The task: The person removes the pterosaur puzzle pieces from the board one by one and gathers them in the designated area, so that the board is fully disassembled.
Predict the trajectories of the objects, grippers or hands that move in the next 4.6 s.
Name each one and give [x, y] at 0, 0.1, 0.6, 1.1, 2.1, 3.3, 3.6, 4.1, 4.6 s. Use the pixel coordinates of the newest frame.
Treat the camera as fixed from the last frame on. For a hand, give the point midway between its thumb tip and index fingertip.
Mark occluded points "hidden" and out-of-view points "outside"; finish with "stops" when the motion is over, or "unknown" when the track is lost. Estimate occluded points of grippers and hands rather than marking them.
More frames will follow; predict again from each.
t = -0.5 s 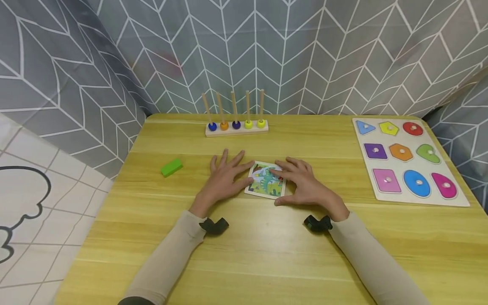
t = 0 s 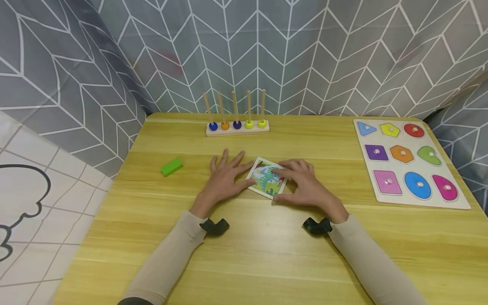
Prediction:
dark green and pale blue corner jigsaw piece: [262, 166] [264, 166] [270, 162] [273, 165] stops
left hand: [252, 171] [252, 170] [259, 178] [261, 180] unknown
right hand: [270, 185] [272, 184] [275, 181] [277, 180] [271, 170] stops

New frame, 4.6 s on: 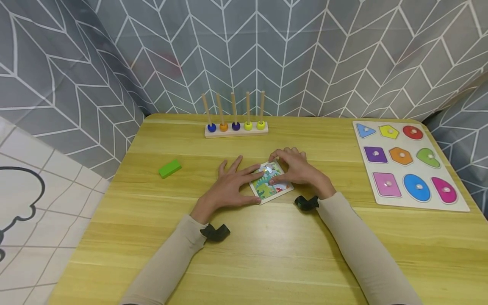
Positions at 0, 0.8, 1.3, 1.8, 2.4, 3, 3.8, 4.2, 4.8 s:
dark green and pale blue corner jigsaw piece: [273, 168] [264, 169] [265, 169] [264, 170] [265, 170] [266, 166] [293, 157] [292, 153] [288, 140]
pale blue and red corner jigsaw piece: [281, 187] hidden hidden hidden hidden hidden [285, 174] stops
right hand: [269, 172] [272, 168] [268, 168] [264, 169] [264, 170] [269, 163] [293, 155] [293, 153] [289, 139]

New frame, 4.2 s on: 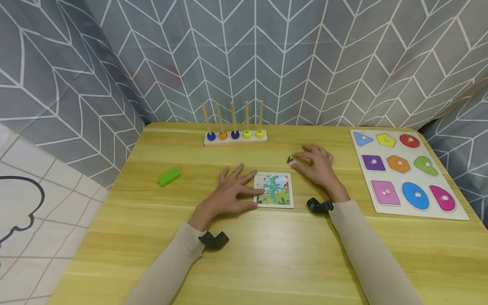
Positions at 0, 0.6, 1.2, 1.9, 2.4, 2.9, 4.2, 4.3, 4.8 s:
dark green and pale blue corner jigsaw piece: [291, 160] [286, 148] stops
right hand: [292, 160] [287, 147] [288, 142] [289, 156] [276, 175] [272, 179] [267, 181] stops

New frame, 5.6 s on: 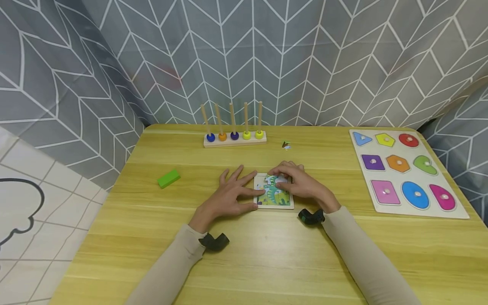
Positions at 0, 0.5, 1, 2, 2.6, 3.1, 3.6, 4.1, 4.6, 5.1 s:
teal and white jigsaw piece: [272, 180] [273, 180] [273, 180] [273, 179] [282, 168] [295, 160] [298, 161] [300, 155] [302, 148] [302, 146]
right hand: [270, 181] [271, 180] [271, 180] [270, 178] [282, 166] [296, 157] [299, 161] [302, 155] [303, 148] [304, 145]

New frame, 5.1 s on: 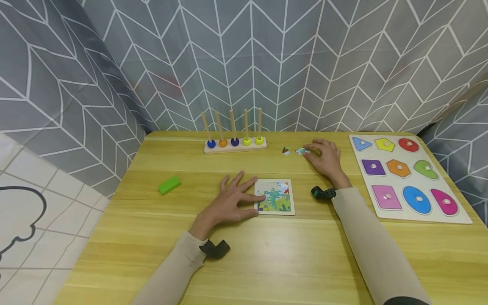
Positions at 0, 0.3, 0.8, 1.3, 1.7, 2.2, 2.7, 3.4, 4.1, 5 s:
right hand: [304, 150] [304, 150] [304, 148] [301, 155] [288, 175] [279, 191] [277, 192] [277, 193] [278, 188] [283, 182]

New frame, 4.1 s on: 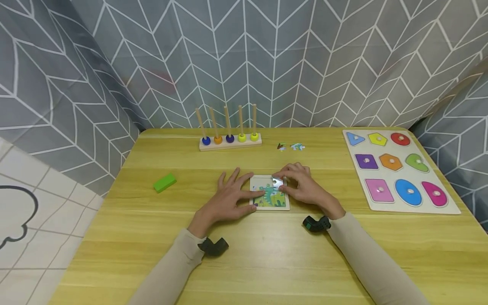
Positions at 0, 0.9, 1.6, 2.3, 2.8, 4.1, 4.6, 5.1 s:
pale blue and red corner jigsaw piece: [278, 183] [281, 180] [309, 162] [312, 157] [315, 151] [314, 147] stops
right hand: [274, 184] [278, 178] [310, 160] [312, 157] [315, 151] [316, 144] [307, 153] [267, 180]

